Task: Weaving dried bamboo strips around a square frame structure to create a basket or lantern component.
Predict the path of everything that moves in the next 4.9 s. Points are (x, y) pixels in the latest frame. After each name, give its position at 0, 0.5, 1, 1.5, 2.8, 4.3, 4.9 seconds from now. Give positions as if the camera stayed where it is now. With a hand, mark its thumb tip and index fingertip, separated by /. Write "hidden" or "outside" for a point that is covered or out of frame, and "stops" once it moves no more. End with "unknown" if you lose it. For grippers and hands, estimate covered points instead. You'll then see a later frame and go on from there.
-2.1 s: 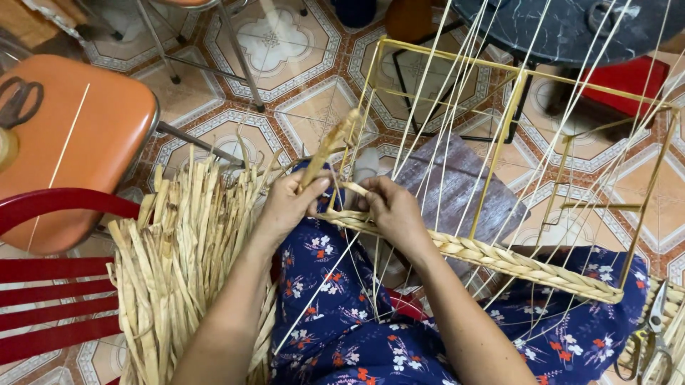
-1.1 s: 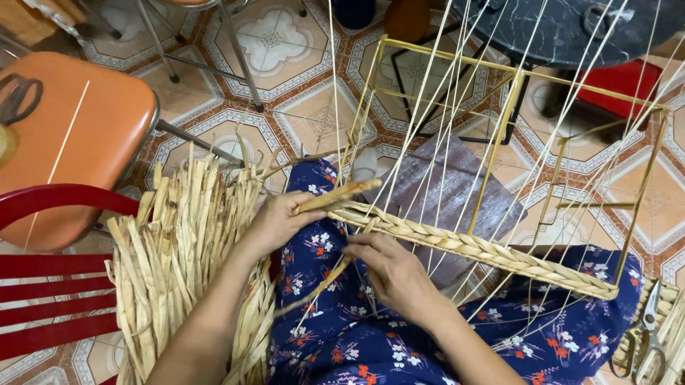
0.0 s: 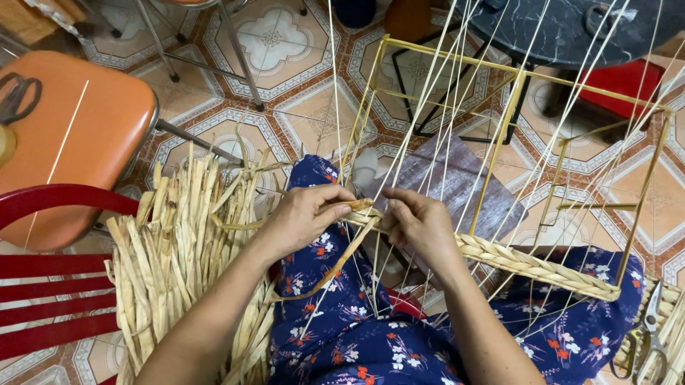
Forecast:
long pale dried fibre strip: (294, 216) (295, 220) (294, 221) (294, 221) (275, 229) (314, 232) (243, 221)
short tapered brownish fibre strip: (334, 269) (334, 269) (334, 269) (334, 269) (337, 231) hidden hidden
left hand: (350, 209)/(355, 202) (355, 203)/(359, 198) (365, 214)/(369, 197) (361, 204)/(364, 192) (354, 230)/(359, 205) (336, 199)/(332, 185) (323, 216)/(336, 199)
right hand: (393, 201)/(385, 191) (386, 198)/(380, 198) (378, 203)/(375, 201) (381, 199)/(376, 193) (376, 190)/(382, 197) (354, 207)/(348, 198) (359, 183)/(358, 186)

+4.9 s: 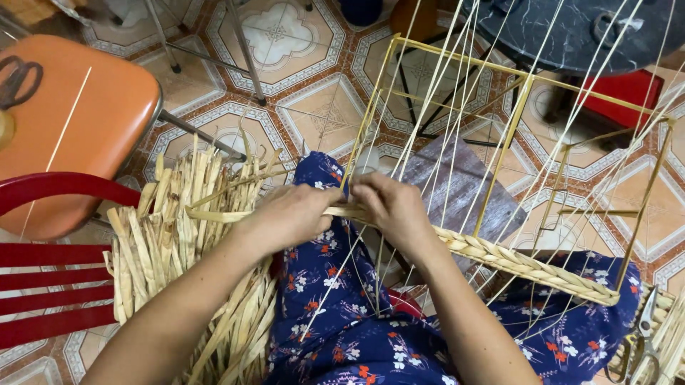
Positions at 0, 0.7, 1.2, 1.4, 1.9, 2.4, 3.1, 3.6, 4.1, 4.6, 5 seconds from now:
long pale dried fibre strip: (246, 217) (286, 139) (313, 115) (344, 104) (354, 143) (307, 171) (262, 196) (255, 177) (273, 144) (299, 117) (347, 114)
short tapered brownish fibre strip: hidden (321, 212) (312, 240) (312, 240) (312, 240) (312, 240) (312, 240) (312, 240) (318, 219) (304, 180) (309, 165)
left hand: (326, 215)/(340, 198) (336, 222)/(323, 208) (348, 164)/(353, 153) (338, 172)/(346, 168) (324, 167)/(334, 178) (303, 174)/(313, 176) (239, 169)/(243, 166) (278, 244)/(285, 254) (331, 216)/(331, 210) (319, 195)/(325, 195) (326, 192)/(331, 193)
right hand: (365, 183)/(364, 186) (345, 195)/(346, 192) (347, 194)/(348, 200) (356, 186)/(365, 174) (352, 193)/(343, 186) (368, 187)/(363, 170) (366, 189)/(360, 168) (316, 194)/(327, 194) (319, 184)/(325, 182) (328, 176)/(331, 170) (349, 189)/(346, 178)

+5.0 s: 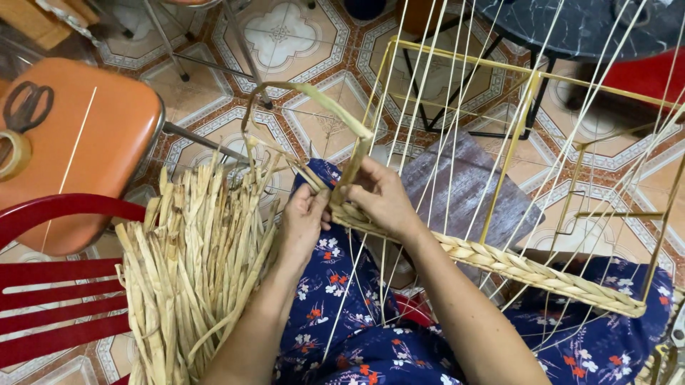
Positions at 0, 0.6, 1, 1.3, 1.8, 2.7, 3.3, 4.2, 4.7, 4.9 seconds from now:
long pale dried fibre strip: (342, 113) (324, 135) (317, 138) (312, 146) (304, 145) (291, 169) (292, 162) (334, 160) (377, 156) (344, 174)
short tapered brownish fibre strip: (298, 169) (339, 175) (363, 179) (399, 250) (411, 231) (411, 246) (407, 227) (387, 237) (335, 293) (331, 299)
left hand: (327, 193)/(332, 193) (333, 201)/(342, 197) (339, 218)/(343, 209) (336, 221)/(341, 216) (332, 219)/(338, 212) (330, 225)/(338, 218) (332, 217)/(339, 212) (328, 213)/(335, 206) (342, 209)/(342, 210) (338, 213)/(344, 211)
right hand: (347, 189)/(344, 178) (354, 185)/(366, 163) (356, 192)/(352, 185) (369, 243)/(362, 247) (468, 286)/(479, 249) (450, 283)/(458, 259) (451, 279)/(459, 255) (360, 239)/(365, 230) (355, 249)/(351, 243) (364, 205)/(357, 195)

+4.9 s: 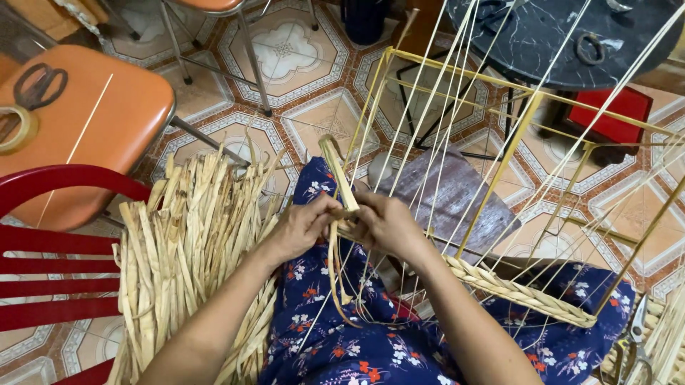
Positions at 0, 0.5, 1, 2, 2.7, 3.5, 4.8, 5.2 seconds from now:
long pale dried fibre strip: (340, 176) (371, 161) (409, 164) (447, 308) (494, 287) (493, 300) (493, 307) (483, 280)
short tapered brownish fibre strip: (333, 278) (320, 290) (343, 287) (362, 287) (405, 207) (378, 153) (421, 226) (405, 234)
left hand: (333, 212)/(338, 212) (335, 201)/(334, 205) (346, 211)/(357, 208) (351, 202)/(352, 203) (355, 218)/(357, 217) (348, 204)/(359, 195) (372, 207)/(366, 194) (365, 209)/(372, 212)
right hand: (358, 205)/(351, 197) (336, 222)/(331, 213) (388, 231)/(391, 216) (588, 344)/(573, 311) (388, 219)/(382, 204) (376, 218)/(372, 187) (391, 231)/(392, 237) (448, 277)/(439, 258)

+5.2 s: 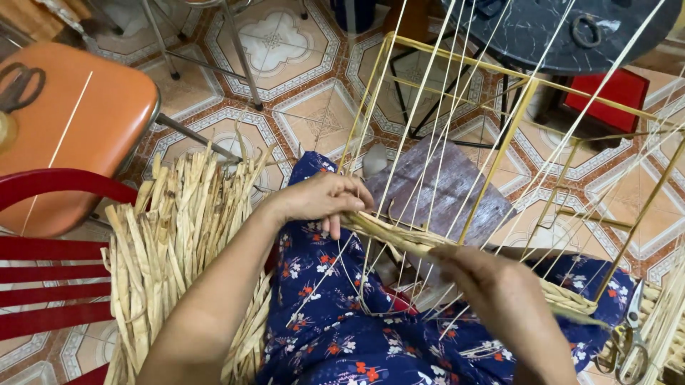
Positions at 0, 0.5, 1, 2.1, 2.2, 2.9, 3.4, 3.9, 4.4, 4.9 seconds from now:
long pale dried fibre strip: (482, 273) (499, 181) (478, 194) (458, 206) (442, 214) (479, 223) (484, 264) (487, 255) (499, 298) (492, 306)
short tapered brownish fibre strip: (401, 227) hidden hidden hidden hidden (403, 258) (401, 249) hidden hidden hidden
left hand: (360, 203)/(368, 205) (367, 205)/(369, 203) (362, 205)/(367, 205) (362, 202)/(365, 205) (363, 202)/(365, 204) (384, 210)/(381, 216) (368, 194)/(367, 182) (382, 209)/(389, 198) (384, 215)/(383, 213) (389, 212)/(389, 213)
right hand: (446, 271)/(437, 251) (414, 206)/(401, 191) (405, 215)/(387, 205) (412, 229)/(402, 230) (432, 253)/(414, 218) (436, 242)/(447, 229) (490, 282)/(500, 278) (398, 238)/(400, 230) (418, 217)/(409, 202) (410, 223)/(400, 208)

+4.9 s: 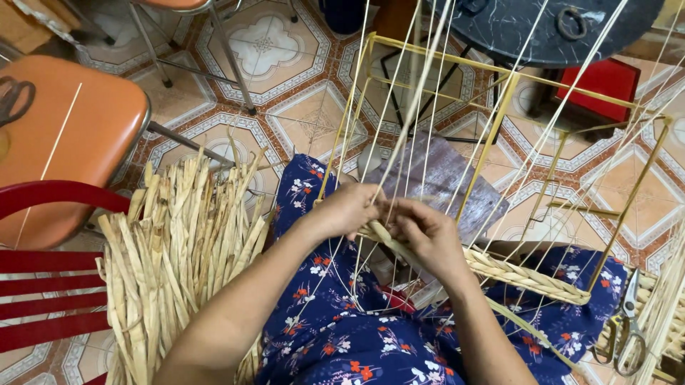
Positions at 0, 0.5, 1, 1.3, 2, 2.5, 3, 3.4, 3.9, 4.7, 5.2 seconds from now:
long pale dried fibre strip: (482, 297) (489, 305) (491, 312) (491, 313) (482, 319) (457, 305) (461, 292) (478, 304) (489, 300) (494, 307) (497, 301)
tan dried fibre strip: hidden hidden hidden hidden hidden (257, 228) (307, 218) (420, 268) (453, 265) (512, 260) (532, 271)
left hand: (380, 210)/(380, 211) (393, 215)/(397, 210) (379, 199)/(383, 195) (344, 237)/(320, 218) (380, 237)/(388, 226) (259, 240)/(254, 232) (303, 222)/(314, 216) (387, 238)/(388, 235) (386, 211)/(384, 202) (377, 226)/(374, 221) (389, 211)/(392, 206)
right hand: (400, 220)/(390, 206) (394, 226)/(407, 216) (399, 227)/(412, 229) (401, 227)/(412, 231) (401, 228)/(413, 229) (402, 234)/(413, 234) (462, 234)/(467, 216) (475, 252)/(465, 244) (654, 295)/(640, 288) (389, 223)/(394, 214) (420, 257)/(425, 244)

